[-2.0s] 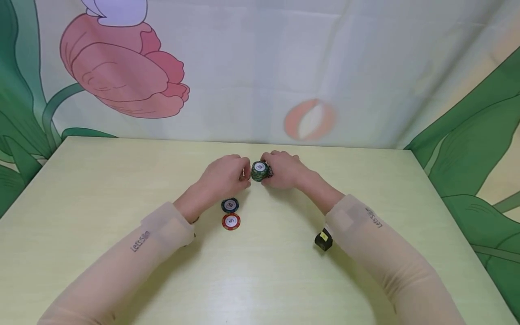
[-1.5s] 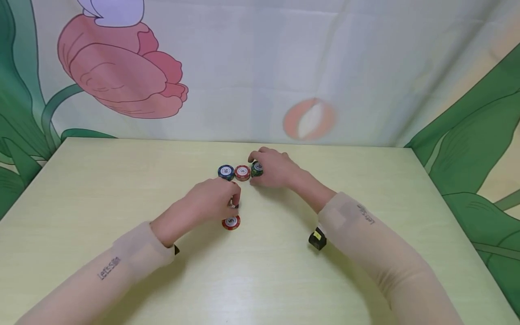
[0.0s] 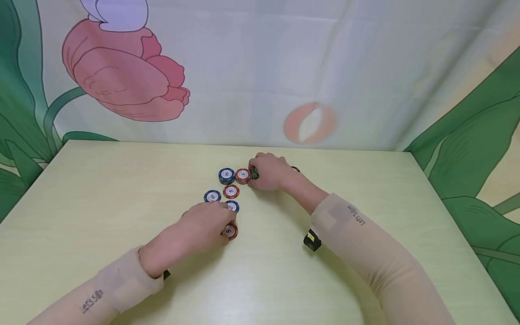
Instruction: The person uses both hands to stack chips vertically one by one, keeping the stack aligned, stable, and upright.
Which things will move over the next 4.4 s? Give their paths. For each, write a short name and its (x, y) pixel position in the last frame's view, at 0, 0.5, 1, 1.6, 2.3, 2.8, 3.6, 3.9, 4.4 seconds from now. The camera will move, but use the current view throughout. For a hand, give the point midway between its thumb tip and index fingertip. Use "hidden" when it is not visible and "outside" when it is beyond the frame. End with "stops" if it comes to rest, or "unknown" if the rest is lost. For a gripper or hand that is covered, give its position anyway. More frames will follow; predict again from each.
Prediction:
red poker chip: (230, 231) (229, 230) (233, 216) (234, 195) (235, 178) (238, 175) (239, 173) stops
left hand: (226, 227) (225, 225) (229, 212) (231, 195) (234, 180) (236, 178) stops

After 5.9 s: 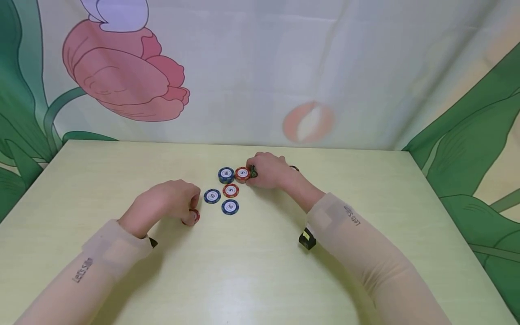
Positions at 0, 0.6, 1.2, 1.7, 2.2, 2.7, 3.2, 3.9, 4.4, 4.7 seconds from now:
red poker chip: (193, 216) (193, 211) (195, 210) (197, 209) (205, 195) (218, 187) (229, 180) (240, 175) stops
left hand: (195, 210) (195, 207) (191, 206) (193, 207) (203, 196) (216, 186) (227, 181) (236, 177) stops

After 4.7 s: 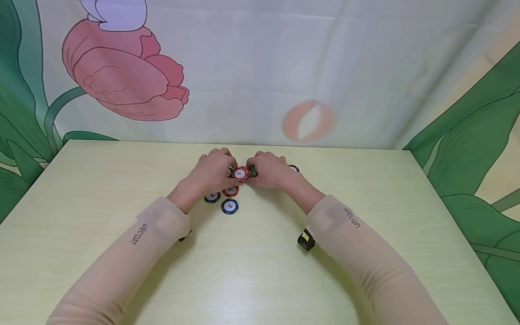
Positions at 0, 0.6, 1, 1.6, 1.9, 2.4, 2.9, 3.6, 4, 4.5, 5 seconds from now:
blue poker chip: (229, 206) (229, 206) (229, 206) (229, 206) (229, 206) (229, 206) (230, 206) (226, 217) (226, 218) (222, 205) (216, 178)
left hand: (235, 176) (237, 175) (236, 173) (225, 178) (220, 189) (224, 203) (224, 205) (219, 215) (217, 215) (215, 203) (215, 181)
right hand: (244, 176) (244, 175) (244, 176) (244, 176) (244, 175) (239, 175) (232, 175) stops

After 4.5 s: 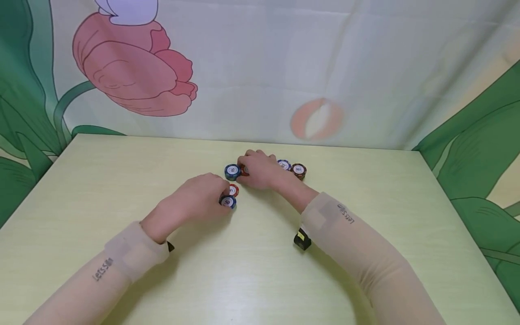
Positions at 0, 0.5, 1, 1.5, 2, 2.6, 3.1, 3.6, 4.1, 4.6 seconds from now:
blue poker chip: (228, 202) (222, 176) (226, 170) (229, 169) stops
left hand: (221, 200) (222, 178) (226, 172) (227, 168) (225, 171) (226, 171) (215, 186) (212, 193) (211, 194) (215, 185)

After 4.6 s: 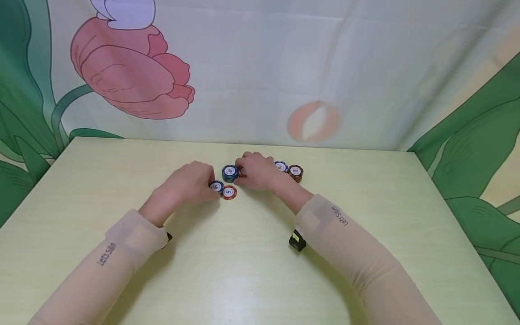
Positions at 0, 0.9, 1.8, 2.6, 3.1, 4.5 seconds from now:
blue poker chip: (216, 187) (228, 172) (230, 169) (230, 170) (230, 170) hidden
red poker chip: (228, 192) (228, 192) (228, 192) (229, 192) (231, 194) (242, 174)
left hand: (213, 187) (224, 175) (227, 172) (224, 194) (227, 197) (238, 178)
right hand: (233, 174) (233, 175) (234, 175) (238, 175) (247, 173) (249, 176)

